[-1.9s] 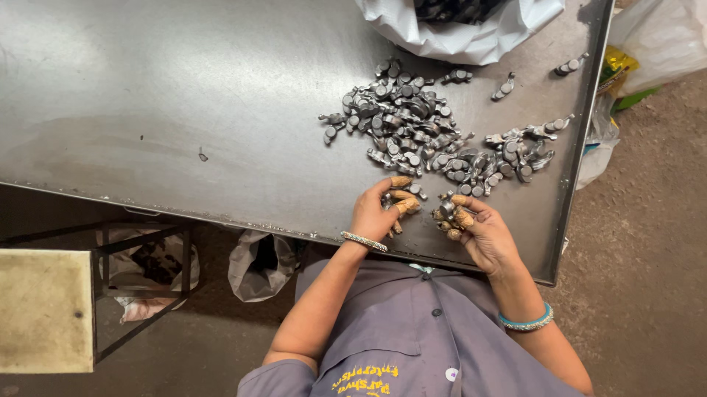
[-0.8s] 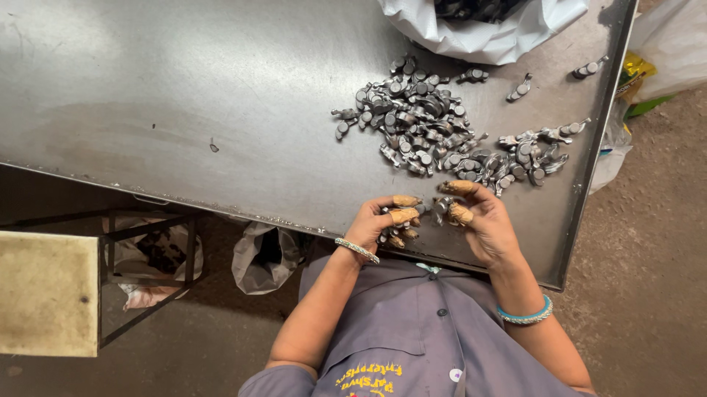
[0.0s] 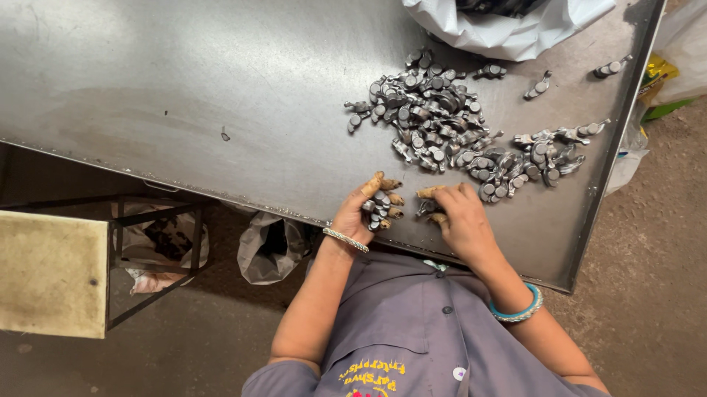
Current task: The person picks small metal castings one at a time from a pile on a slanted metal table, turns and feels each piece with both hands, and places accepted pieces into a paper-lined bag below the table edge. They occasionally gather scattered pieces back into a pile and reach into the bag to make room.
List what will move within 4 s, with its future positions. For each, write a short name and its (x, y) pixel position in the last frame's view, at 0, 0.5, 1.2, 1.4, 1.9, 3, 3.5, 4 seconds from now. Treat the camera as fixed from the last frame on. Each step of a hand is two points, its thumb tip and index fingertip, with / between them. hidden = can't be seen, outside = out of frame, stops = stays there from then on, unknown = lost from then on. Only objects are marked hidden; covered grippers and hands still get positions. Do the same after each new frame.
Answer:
handful of metal castings: (378, 210) (394, 221) outside hidden hidden hidden hidden hidden
small metal casting: (426, 206) (445, 206) hidden hidden hidden hidden hidden hidden
small metal casting: hidden hidden (423, 163) (414, 178) (430, 209) hidden hidden hidden
small metal casting: hidden hidden hidden hidden hidden (447, 186) (461, 208) (469, 213)
left hand: (374, 180)/(391, 183) (400, 195)/(414, 195) outside (468, 61)/(458, 38) (383, 153)/(373, 117) (400, 185)/(410, 189) (416, 197)/(423, 194) (415, 202)/(424, 198)
right hand: (436, 214)/(432, 194) (455, 215)/(450, 199) (423, 188)/(428, 160) (419, 190)/(422, 171) (435, 223)/(436, 201) (444, 194)/(449, 172) (472, 217)/(468, 190) (482, 222)/(478, 193)

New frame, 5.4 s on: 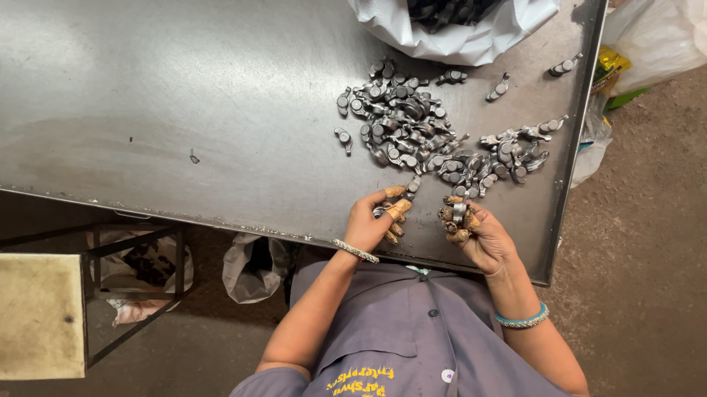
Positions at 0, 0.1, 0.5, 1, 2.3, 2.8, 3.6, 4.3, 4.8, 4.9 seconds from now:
handful of metal castings: (383, 212) (383, 211) (393, 228) (367, 223) (364, 221) (400, 234) (384, 229) hidden hidden hidden
small metal casting: hidden hidden hidden hidden (403, 206) (432, 206) hidden hidden hidden hidden
left hand: (405, 206)/(404, 191) (402, 205)/(403, 193) (388, 200)/(406, 212) (391, 220)/(392, 206) (366, 197)/(376, 196) (408, 216)/(416, 215) (387, 195)/(402, 200) outside (353, 142)/(333, 96) (353, 165)/(345, 106)
right hand: (468, 217)/(451, 202) (466, 214)/(451, 202) (430, 220)/(420, 203) (428, 215)/(435, 199) (406, 211)/(404, 197) (447, 205)/(443, 192) (398, 218)/(406, 200) (402, 176)/(394, 151) (421, 225)/(419, 204) (418, 227)/(420, 203)

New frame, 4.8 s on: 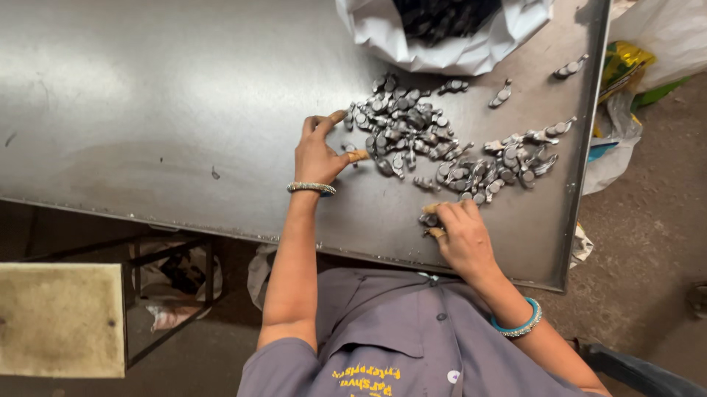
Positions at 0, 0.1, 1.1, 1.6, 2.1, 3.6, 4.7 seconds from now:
handful of metal castings: hidden hidden hidden hidden (387, 218) (380, 206) (383, 192)
small metal casting: (429, 219) (430, 220) (448, 217) (448, 220) hidden hidden hidden
left hand: (363, 153)/(342, 110) (364, 175)/(355, 119) (417, 219)/(410, 202) (423, 221)/(425, 212) (390, 203)/(398, 205) (395, 203)/(397, 187) (404, 192)/(398, 171)
right hand: (433, 232)/(430, 211) (430, 234)/(430, 211) (461, 222)/(453, 208) (456, 229)/(465, 211) (434, 195)/(429, 173) (439, 220)/(442, 205) (437, 224)/(436, 198)

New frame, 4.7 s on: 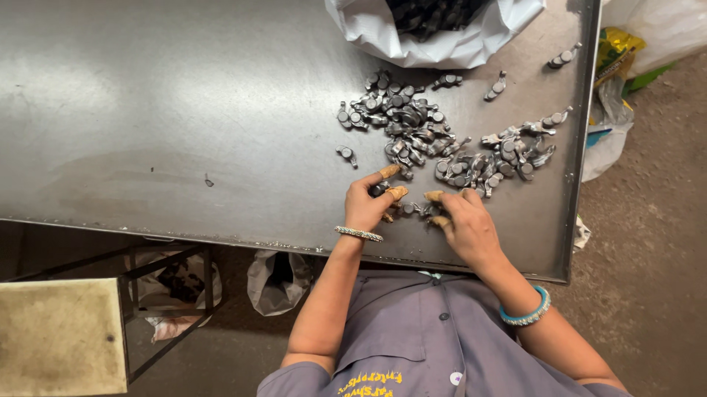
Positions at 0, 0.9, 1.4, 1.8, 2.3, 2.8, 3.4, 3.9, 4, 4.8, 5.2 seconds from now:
handful of metal castings: (380, 191) (395, 220) (366, 207) (378, 204) (398, 223) (406, 229) hidden hidden hidden hidden hidden
small metal casting: hidden hidden (403, 208) (427, 210) (440, 208) (430, 216) hidden hidden hidden hidden hidden
small metal casting: hidden (414, 177) (414, 177) (414, 177) (414, 177) (414, 177) (410, 174) (426, 200) (430, 204) (448, 210) hidden
left hand: (401, 190)/(395, 168) (400, 204)/(412, 197) (352, 183)/(377, 184) (373, 180)/(384, 183) (400, 208)/(404, 204) (404, 205)/(417, 201) outside (347, 167)/(348, 100) (347, 166)/(353, 102) (412, 210)/(398, 187) (380, 193)/(391, 195)
right hand: (436, 220)/(435, 194) (455, 220)/(446, 209) (413, 221)/(402, 201) (436, 209)/(434, 197) (457, 205)/(453, 194) (425, 215)/(428, 202) (422, 199)/(413, 177) (437, 207)/(439, 193) (443, 212)/(449, 196) (462, 221)/(449, 205) (422, 209)/(409, 187)

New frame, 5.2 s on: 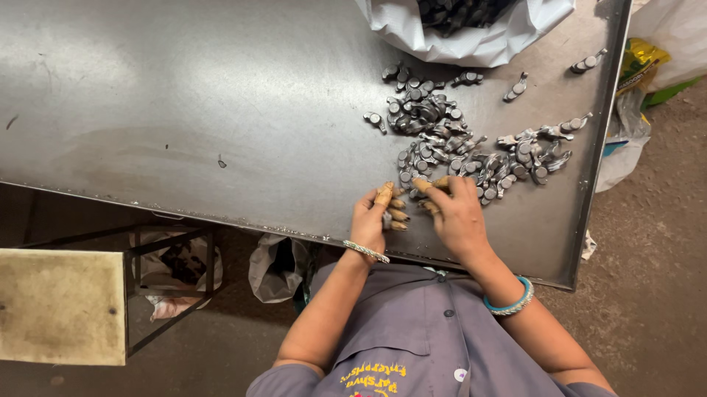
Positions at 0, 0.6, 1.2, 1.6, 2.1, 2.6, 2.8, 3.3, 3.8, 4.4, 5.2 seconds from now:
small metal casting: hidden (445, 227) (457, 216) (441, 217) (250, 219) hidden hidden hidden hidden hidden hidden
small metal casting: hidden hidden hidden hidden (456, 181) (468, 184) (459, 198) (458, 217) (427, 217) hidden hidden
small metal casting: hidden hidden hidden hidden hidden hidden hidden hidden hidden (434, 194) (452, 217)
left hand: (389, 188)/(399, 191) (415, 204)/(416, 175) (435, 231)/(426, 211) (426, 225)/(419, 219) (251, 231)/(248, 238) (265, 263)/(255, 274) (226, 230)/(226, 238) (441, 224)/(443, 240) (414, 214)/(422, 213) (426, 169)/(417, 134) (430, 195)/(436, 192)
right hand: (430, 206)/(419, 184) (449, 226)/(444, 214) (476, 218)/(472, 204) (452, 221)/(451, 201) (462, 194)/(461, 178) (461, 196)/(462, 182) (461, 203)/(469, 184) (472, 218)/(470, 192) (445, 220)/(440, 204) (432, 203)/(446, 188) (462, 224)/(459, 207)

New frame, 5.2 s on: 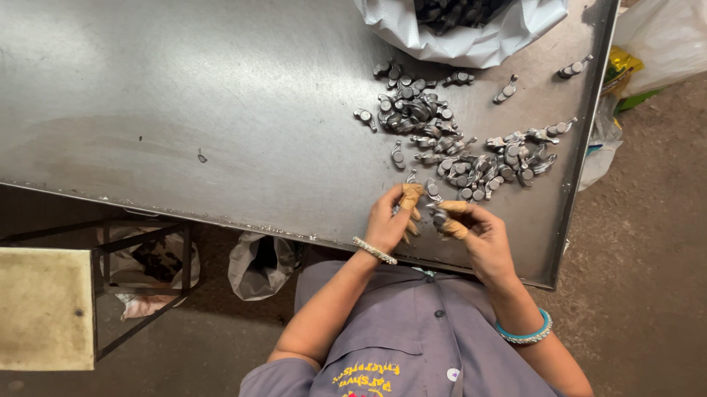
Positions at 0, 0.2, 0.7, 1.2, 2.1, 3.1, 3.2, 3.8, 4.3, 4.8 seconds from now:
handful of metal castings: hidden (398, 221) (386, 192) (395, 218) (384, 226) (370, 216) (363, 211) (395, 225) (437, 147) hidden
small metal casting: hidden hidden hidden hidden hidden (411, 211) (411, 210) (453, 208) hidden hidden
left hand: (417, 194)/(422, 191) (398, 193)/(414, 201) (414, 187)/(406, 154) (408, 206)/(415, 197) (395, 211)/(398, 208) (355, 185)/(382, 201) (348, 186)/(372, 195) (392, 194)/(413, 203) (427, 101)/(460, 120) (444, 97)/(441, 73)
right hand: (448, 223)/(445, 206) (440, 206)/(434, 189) (445, 215)/(445, 192) (456, 214)/(441, 207) (455, 212)/(452, 195) (417, 222)/(413, 193) (414, 220)/(414, 201) (465, 203)/(451, 197) (483, 178)/(468, 151) (464, 189)/(468, 176)

